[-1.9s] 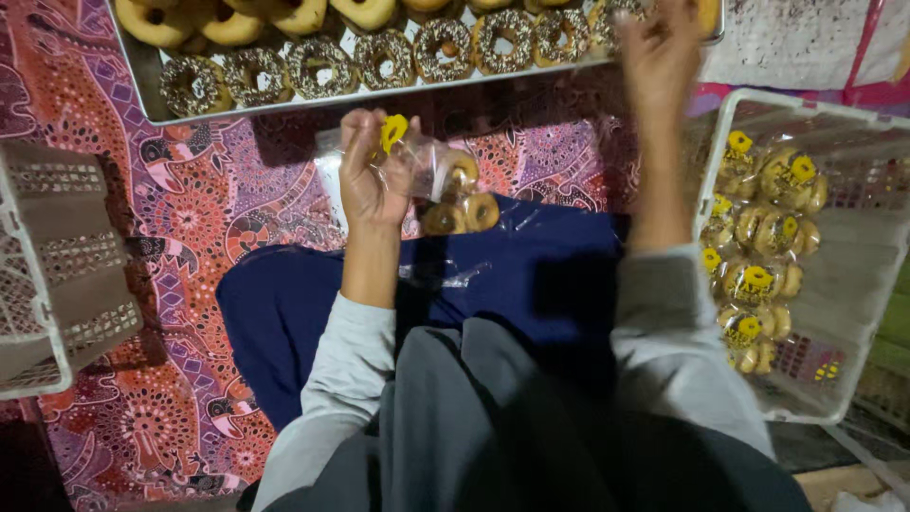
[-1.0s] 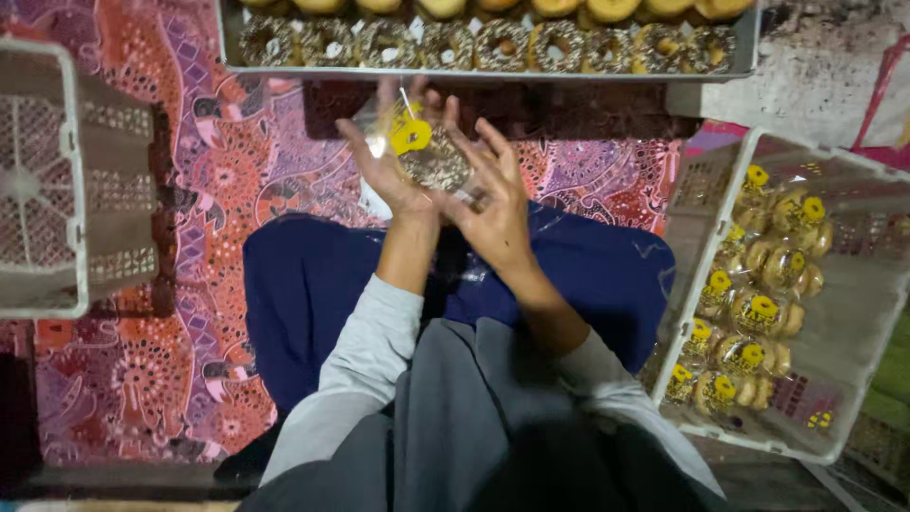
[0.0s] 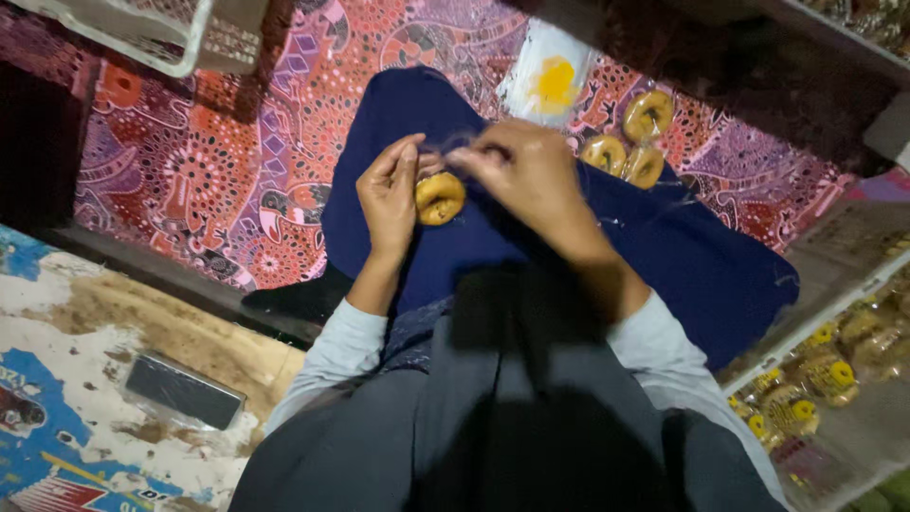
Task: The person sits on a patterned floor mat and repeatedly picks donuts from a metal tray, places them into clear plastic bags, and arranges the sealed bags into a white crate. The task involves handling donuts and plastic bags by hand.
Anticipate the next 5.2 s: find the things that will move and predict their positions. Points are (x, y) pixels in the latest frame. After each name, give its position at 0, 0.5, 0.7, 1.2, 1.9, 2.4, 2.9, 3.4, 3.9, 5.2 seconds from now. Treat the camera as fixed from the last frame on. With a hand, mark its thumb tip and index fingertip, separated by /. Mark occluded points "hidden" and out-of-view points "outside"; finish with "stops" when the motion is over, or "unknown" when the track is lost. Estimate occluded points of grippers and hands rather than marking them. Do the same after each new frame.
chocolate sprinkle donut: (439, 198) (436, 207) (442, 201) (436, 113) (421, 150) (449, 163) (448, 135) (633, 82) (656, 118) hidden
clear plastic bag with yellow logo: (439, 188) (436, 199) (441, 192) (435, 103) (417, 150) (445, 154) (448, 135) (633, 82) (656, 118) hidden
bagged donut: (647, 115) (647, 115) (647, 115) (647, 115) (647, 115) (647, 115) (647, 115) (661, 111) (680, 105) outside
left hand: (413, 148)/(423, 137) (408, 150)/(417, 143) (417, 153)/(426, 144) (427, 148)/(428, 128) (378, 138)/(380, 127) (407, 142)/(414, 141) (418, 138)/(417, 151) (612, 85)/(596, 82) (645, 69)/(662, 83) (650, 187)/(645, 172)
right hand: (468, 147)/(481, 139) (439, 164)/(440, 158) (437, 164)/(427, 146) (461, 174)/(466, 127) (431, 155)/(430, 124) (454, 118)/(442, 121) (474, 136)/(479, 132) (647, 75)/(664, 70) (689, 145)/(721, 93) outside

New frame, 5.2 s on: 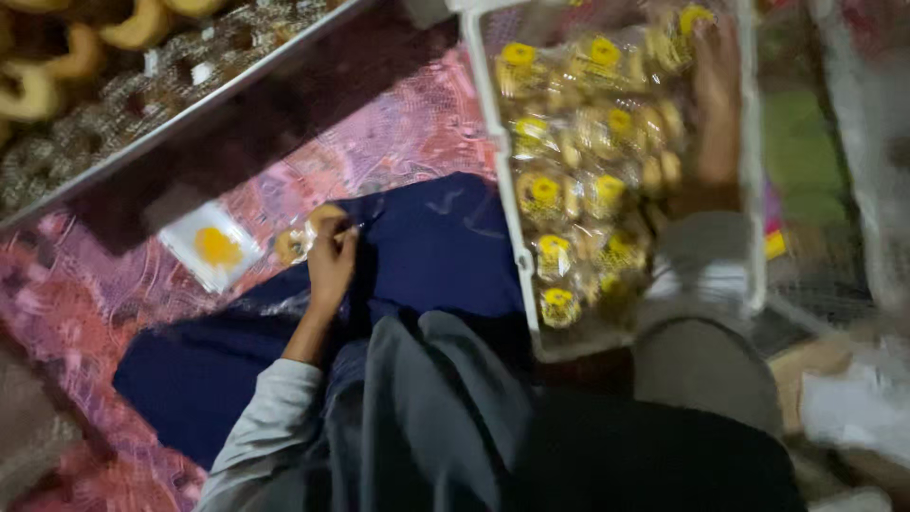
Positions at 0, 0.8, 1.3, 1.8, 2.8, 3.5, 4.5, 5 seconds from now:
bagged donut: (294, 245) (319, 235) (299, 219) (275, 255) (362, 244) hidden hidden hidden
bagged donut: (328, 220) (320, 231) (281, 233) (222, 293) (345, 250) (668, 116) (562, 152) (562, 152)
clear plastic bag with yellow logo: hidden hidden hidden hidden hidden (214, 212) (185, 216) (29, 224)
left hand: (357, 227)/(352, 216) (323, 240)/(290, 249) (307, 229)/(295, 217) (267, 250)/(296, 235) (341, 206)/(381, 190) (246, 208)/(244, 206) (187, 235)/(151, 226) (78, 268)/(25, 268)
right hand: (710, 34)/(738, 15) (349, 227)/(312, 191) (299, 221)/(298, 199) (277, 266)/(240, 228) (359, 276)/(342, 192) (677, 90)/(719, 68) (203, 210)/(206, 201) (76, 255)/outside

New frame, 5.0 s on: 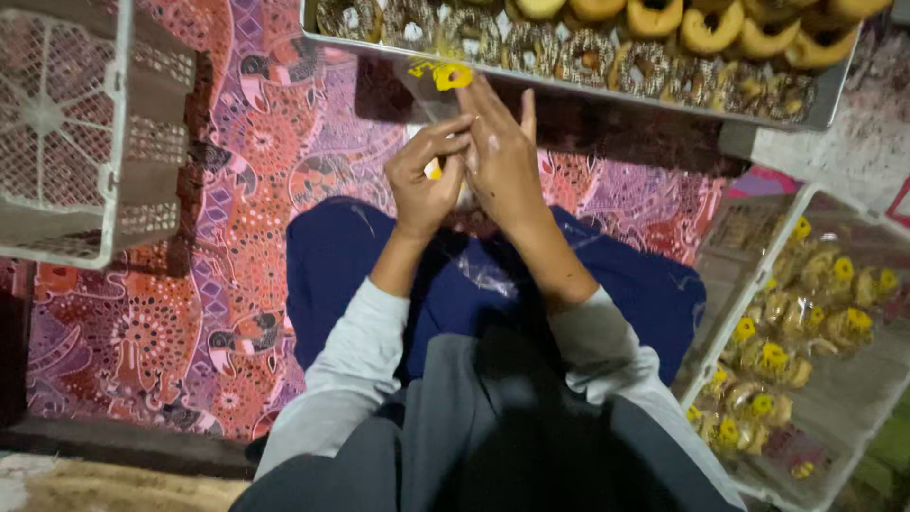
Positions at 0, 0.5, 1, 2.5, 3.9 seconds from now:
clear plastic bag with yellow logo: (442, 85) outside (336, 14) (370, 255) (508, 186)
chocolate sprinkle donut: hidden outside (396, 37) (368, 270) (507, 187)
left hand: (453, 149)/(449, 126) outside (281, 11)/outside (339, 260)/(345, 250) (452, 155)/(443, 137)
right hand: (466, 140)/(455, 82) outside (409, 88)/(433, 14) (382, 214)/(371, 194) (522, 165)/(512, 161)

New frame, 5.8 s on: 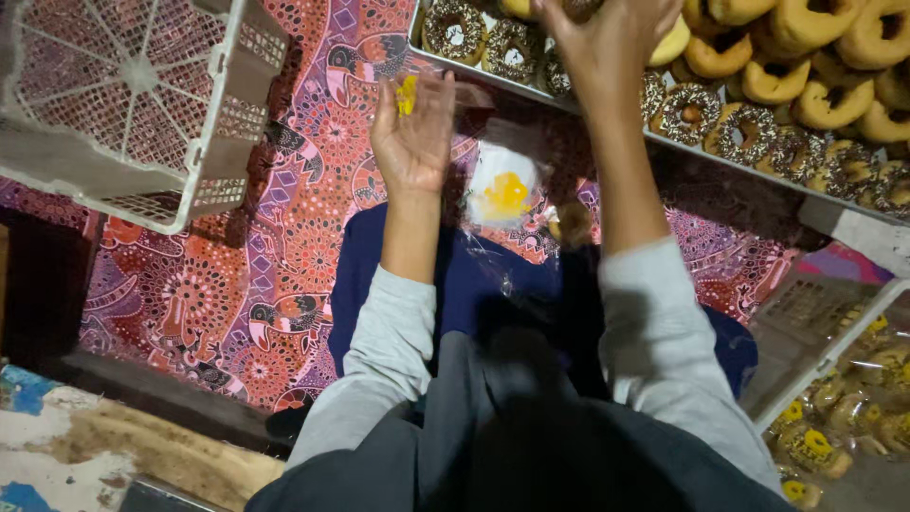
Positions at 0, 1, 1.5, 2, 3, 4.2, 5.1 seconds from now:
clear plastic bag with yellow logo: (422, 102) (471, 130) (444, 292) (421, 314) (427, 280) hidden hidden
chocolate sprinkle donut: (580, 7) (509, 169) (443, 298) (423, 321) (429, 286) hidden hidden
left hand: (379, 83)/(397, 76) (498, 207)/(443, 142) (424, 285)/(426, 278) (399, 269)/(407, 263) (392, 279)/(399, 279) (533, 184)/(529, 153) (490, 203)/(491, 185)
right hand: (541, 14)/outside (495, 190)/(524, 121) (454, 284)/(453, 264) (421, 301)/(417, 287) (454, 255)/(444, 254) (552, 170)/(551, 160) (537, 208)/(542, 191)

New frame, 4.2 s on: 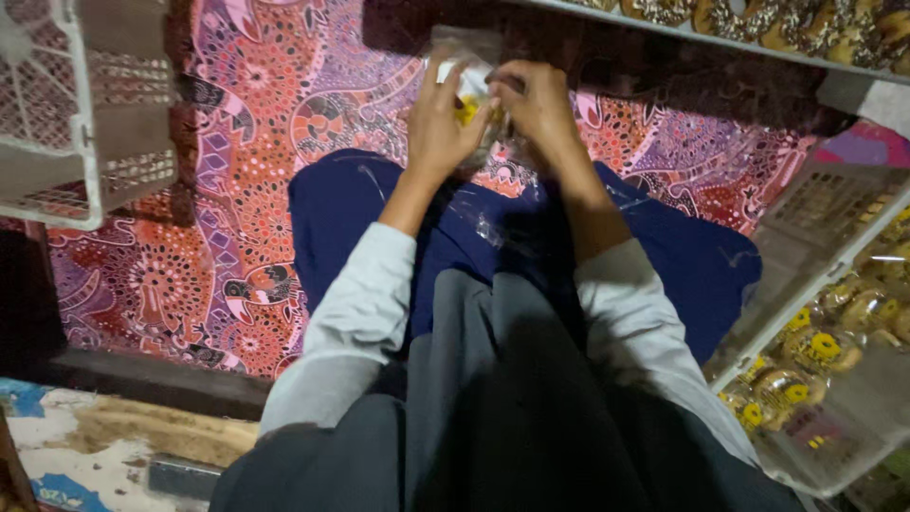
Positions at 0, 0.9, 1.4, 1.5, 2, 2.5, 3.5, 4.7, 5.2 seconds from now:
clear plastic bag with yellow logo: (466, 97) (467, 81) (350, 65) (310, 40) (291, 32) (310, 77) (373, 92) (371, 257) (387, 253)
chocolate sprinkle donut: hidden hidden hidden hidden outside (416, 135) (394, 117) (376, 266) (394, 267)
clear plastic bag with yellow logo: hidden (455, 82) (446, 131) (436, 125) (383, 92) stops
left hand: (474, 105)/(462, 67) (420, 131)/(420, 110) (322, 27)/(307, 15) (263, 9)/(262, 2) (223, 27)/outside (258, 57)/(267, 13) (382, 170)/(364, 102) (350, 256)/(356, 245) (324, 244)/(352, 228)
right hand: (496, 86)/(495, 75) (474, 130)/(478, 110) (409, 54)/(419, 66) outside (394, 5)/outside (402, 161)/(426, 89) (410, 155)/(423, 90) (370, 223)/(338, 194) (396, 231)/(375, 230)

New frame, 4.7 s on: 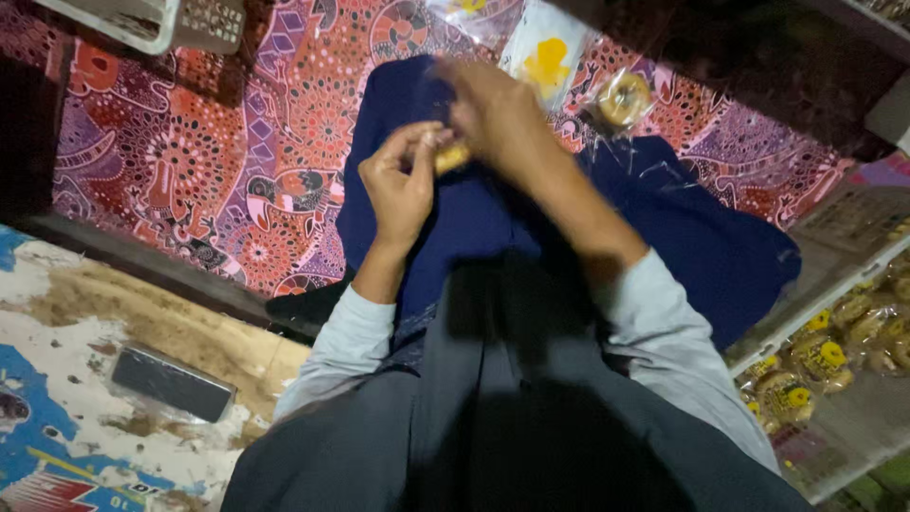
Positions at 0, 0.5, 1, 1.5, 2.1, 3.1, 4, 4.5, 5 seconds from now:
clear plastic bag with yellow logo: (623, 100) (623, 100) (623, 100) (623, 100) (623, 100) (613, 106) (766, 236) (852, 307) outside
chocolate sprinkle donut: (623, 100) (623, 100) (623, 100) (623, 100) (623, 100) (613, 106) (766, 236) (852, 307) outside
clear plastic bag with yellow logo: (446, 142) (448, 157) (461, 128) (437, 61) (451, 79) (609, 98) (750, 238) (839, 309) outside
chocolate sprinkle donut: (449, 154) (452, 174) (466, 140) (448, 64) (457, 86) (609, 98) (750, 238) (839, 309) outside
left hand: (422, 141)/(430, 132) (391, 131)/(420, 123) (420, 113)/(430, 108) (377, 69)/(378, 78) (406, 85)/(407, 93) (598, 94)/(583, 80) (725, 193)/(718, 185) (439, 53)/(427, 16) (510, 59)/(497, 38)
right hand: (459, 101)/(440, 57) (465, 134)/(439, 134) (497, 78)/(463, 89) (480, 34)/(478, 49) (486, 28)/(486, 56) (623, 82)/(662, 71) (765, 244)/(752, 222) (810, 309)/(812, 317) (896, 355)/outside

